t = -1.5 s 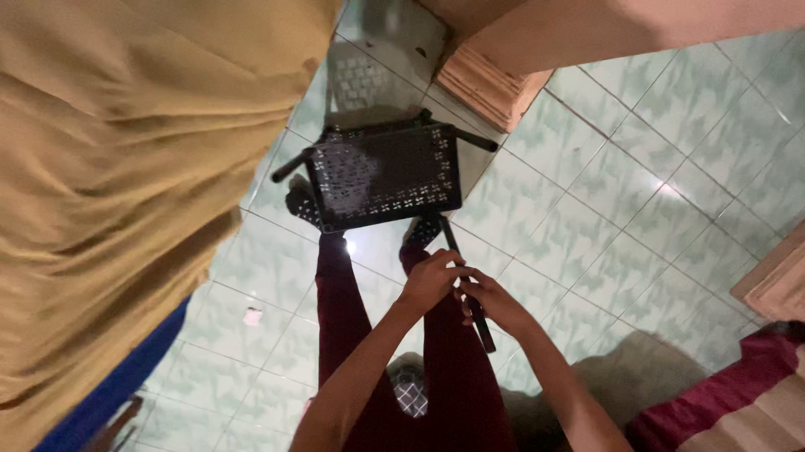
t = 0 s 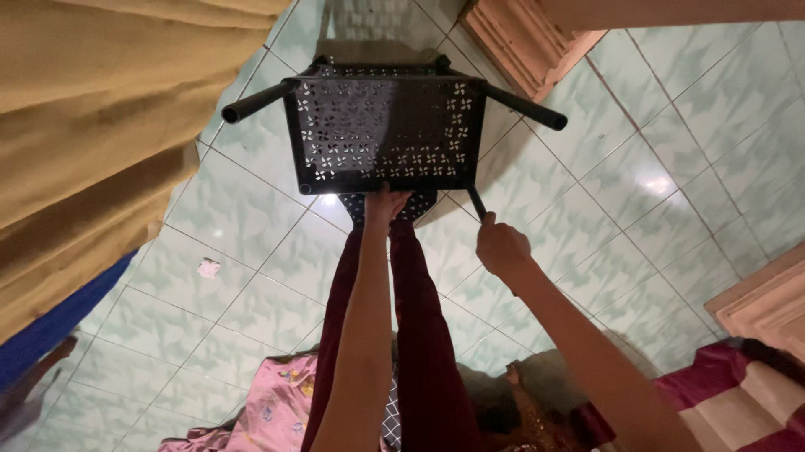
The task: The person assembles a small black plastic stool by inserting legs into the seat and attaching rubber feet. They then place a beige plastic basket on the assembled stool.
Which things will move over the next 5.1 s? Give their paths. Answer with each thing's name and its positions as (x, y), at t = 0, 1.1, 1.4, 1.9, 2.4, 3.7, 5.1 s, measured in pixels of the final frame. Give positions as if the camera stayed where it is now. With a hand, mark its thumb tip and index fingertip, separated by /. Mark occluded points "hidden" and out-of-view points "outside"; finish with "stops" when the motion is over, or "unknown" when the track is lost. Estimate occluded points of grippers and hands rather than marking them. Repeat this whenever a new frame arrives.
black plastic rod: (493, 239) (494, 229) (492, 223) (496, 179) stops
black plastic rod: hidden hidden hidden hidden hidden (263, 13) (354, 224)
black plastic rack frame with shelves: (384, 132) (378, 137) (379, 103) (379, 103) (379, 103) (379, 103) (420, 119)
left hand: (386, 180)/(391, 180) (383, 186)/(386, 184) (397, 193)/(402, 197) (401, 238)/(395, 246) (329, 93)/(337, 74) (234, 9)/outside (336, 155)/(331, 145)
right hand: (489, 240)/(496, 220) (474, 216)/(471, 223) (477, 204)/(471, 214) (478, 227)/(463, 219) (393, 34)/(393, 6) (359, 112)/(371, 76) (353, 200)/(342, 201)

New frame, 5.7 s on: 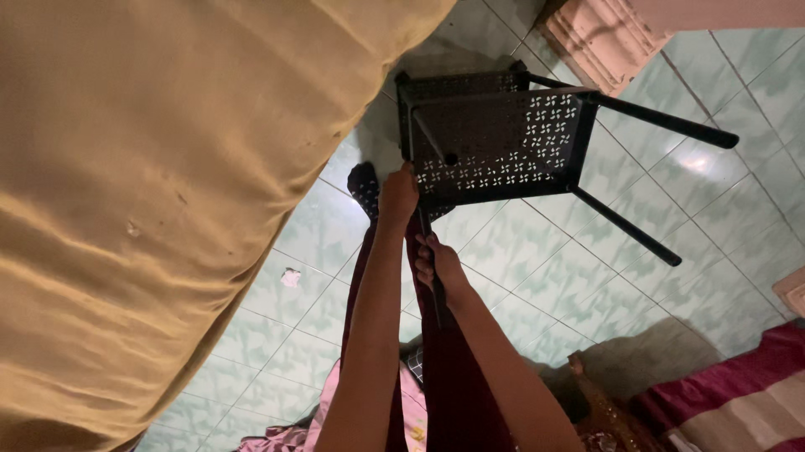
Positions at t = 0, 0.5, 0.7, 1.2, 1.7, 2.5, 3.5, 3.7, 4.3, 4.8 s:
black plastic rod: (430, 261) (427, 261) (423, 261) (432, 258) (425, 262) (421, 255) (423, 212) (428, 206) (416, 204) (416, 204)
black plastic rack frame with shelves: (496, 144) (494, 148) (491, 145) (495, 151) (503, 138) (497, 138) (547, 132) stops
left hand: (414, 176)/(410, 171) (412, 185)/(399, 162) (409, 186)/(394, 156) (415, 188)/(402, 172) (418, 185)/(408, 171) (404, 190)/(394, 181) (406, 191)/(412, 188) (405, 198)/(414, 194) (367, 245)/(368, 231) outside
right hand: (430, 240)/(416, 239) (422, 231)/(417, 239) (418, 228)/(417, 239) (423, 225)/(417, 230) (426, 225)/(426, 234) (416, 233)/(418, 246) (426, 196)/(432, 205) (435, 191)/(414, 192) (528, 182)/(502, 171) unknown

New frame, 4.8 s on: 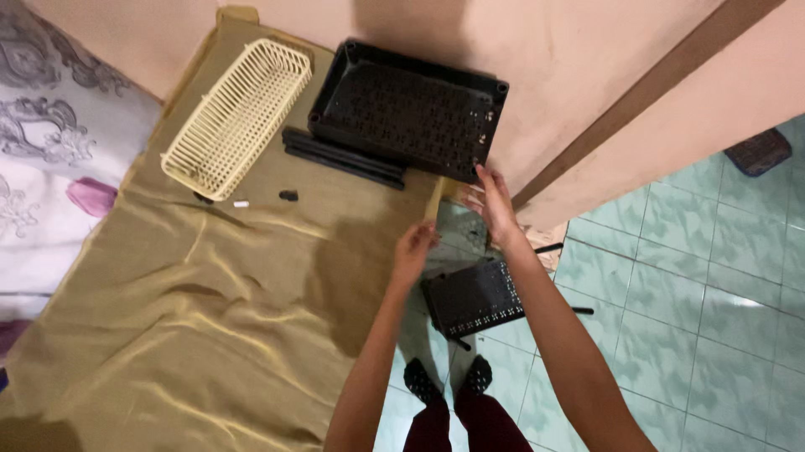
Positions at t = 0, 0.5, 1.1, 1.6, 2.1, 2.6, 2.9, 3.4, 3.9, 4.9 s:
black perforated plastic tray: (409, 110) (395, 117) (449, 170) (569, 322) (570, 366) (553, 353) (554, 352) (557, 349) (558, 347) (562, 341)
left hand: (428, 229)/(434, 226) (392, 168)/(373, 169) (360, 214)/(363, 206) (463, 367)/(458, 351) (498, 414)/(484, 394) (497, 403)/(484, 386) (499, 405)/(485, 388) (502, 406)/(491, 399) (506, 405)/(491, 386) (509, 404)/(492, 387)
right hand: (481, 167)/(479, 166) (466, 165)/(463, 164) (529, 219)/(522, 208) (650, 329)/(638, 311) (642, 368)/(632, 357) (625, 355)/(616, 343) (628, 356)/(621, 342) (630, 357)/(622, 341) (630, 355)/(622, 341) (633, 353)/(628, 349)

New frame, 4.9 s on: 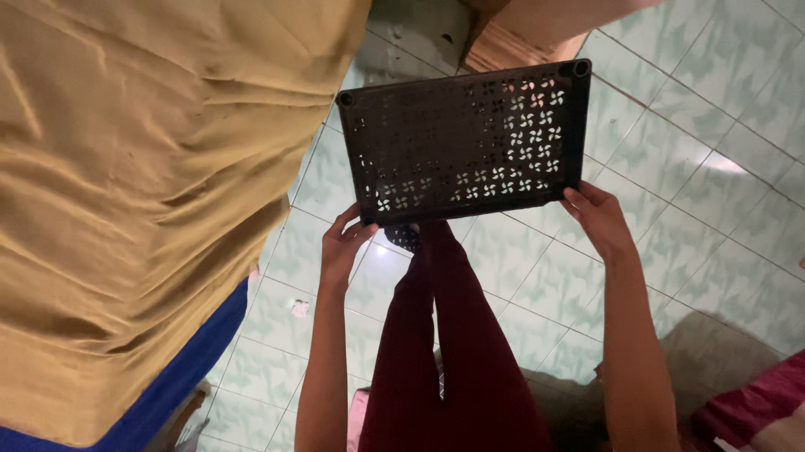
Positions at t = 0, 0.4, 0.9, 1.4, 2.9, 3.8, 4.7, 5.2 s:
left hand: (375, 228)/(363, 203) (372, 226)/(363, 203) (371, 226)/(362, 204) (372, 229)/(361, 205) (372, 228)/(362, 210) (378, 226)/(366, 205) (376, 230)/(361, 206) (368, 211)/(351, 184)

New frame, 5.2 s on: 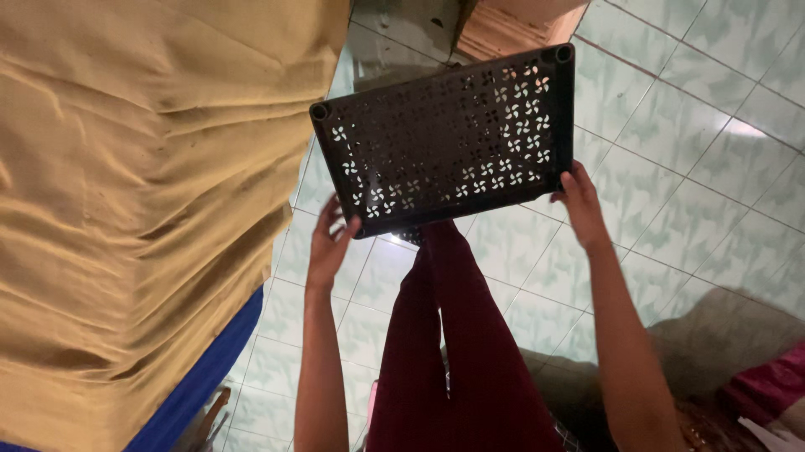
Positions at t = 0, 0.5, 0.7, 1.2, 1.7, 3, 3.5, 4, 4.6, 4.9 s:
black perforated plastic tray: (448, 143) (447, 150) (447, 151) (445, 157) (443, 160) (444, 161) (442, 163) (445, 161) stops
left hand: (356, 220)/(337, 193) (305, 112)/(312, 101) (305, 111)/(315, 104) (306, 121)/(315, 113) (304, 127)/(314, 118) (308, 135)/(310, 125) (308, 136)/(310, 127) (309, 139)/(312, 127) (315, 138)/(318, 130) (319, 143)/(324, 136)
right hand: (568, 170)/(560, 159) (579, 51)/(528, 62) (583, 56)/(533, 69) (574, 71)/(538, 81) (565, 74)/(530, 79) (559, 73)/(531, 81) (560, 71)/(534, 79) (550, 81)/(533, 77) (563, 78)/(540, 74) (562, 76)/(541, 73)

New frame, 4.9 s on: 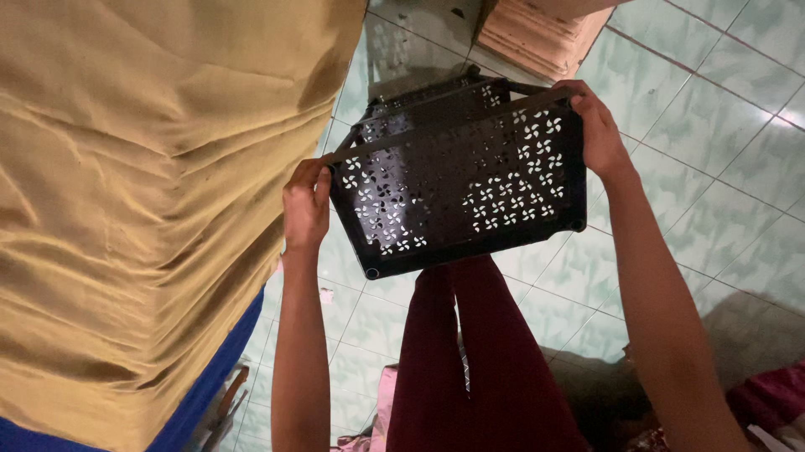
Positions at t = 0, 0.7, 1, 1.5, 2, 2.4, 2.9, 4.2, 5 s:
black perforated plastic tray: (458, 185) (454, 189) (457, 191) (457, 195) (443, 212) (434, 204) (421, 205) (449, 202) (457, 194)
left hand: (323, 169)/(328, 159) (324, 171)/(328, 162) (326, 173)/(333, 163) (317, 185)/(337, 164) (328, 202)/(324, 181) (340, 198)/(336, 184) (337, 198)/(335, 179) (501, 117)/(527, 112) (341, 188)/(305, 165)
right hand: (576, 100)/(554, 94) (571, 107)/(551, 97) (572, 107)/(552, 98) (578, 107)/(556, 96) (316, 206)/(337, 171) (316, 205)/(329, 178) (323, 207)/(331, 180) (550, 119)/(547, 133) (581, 132)/(567, 142)

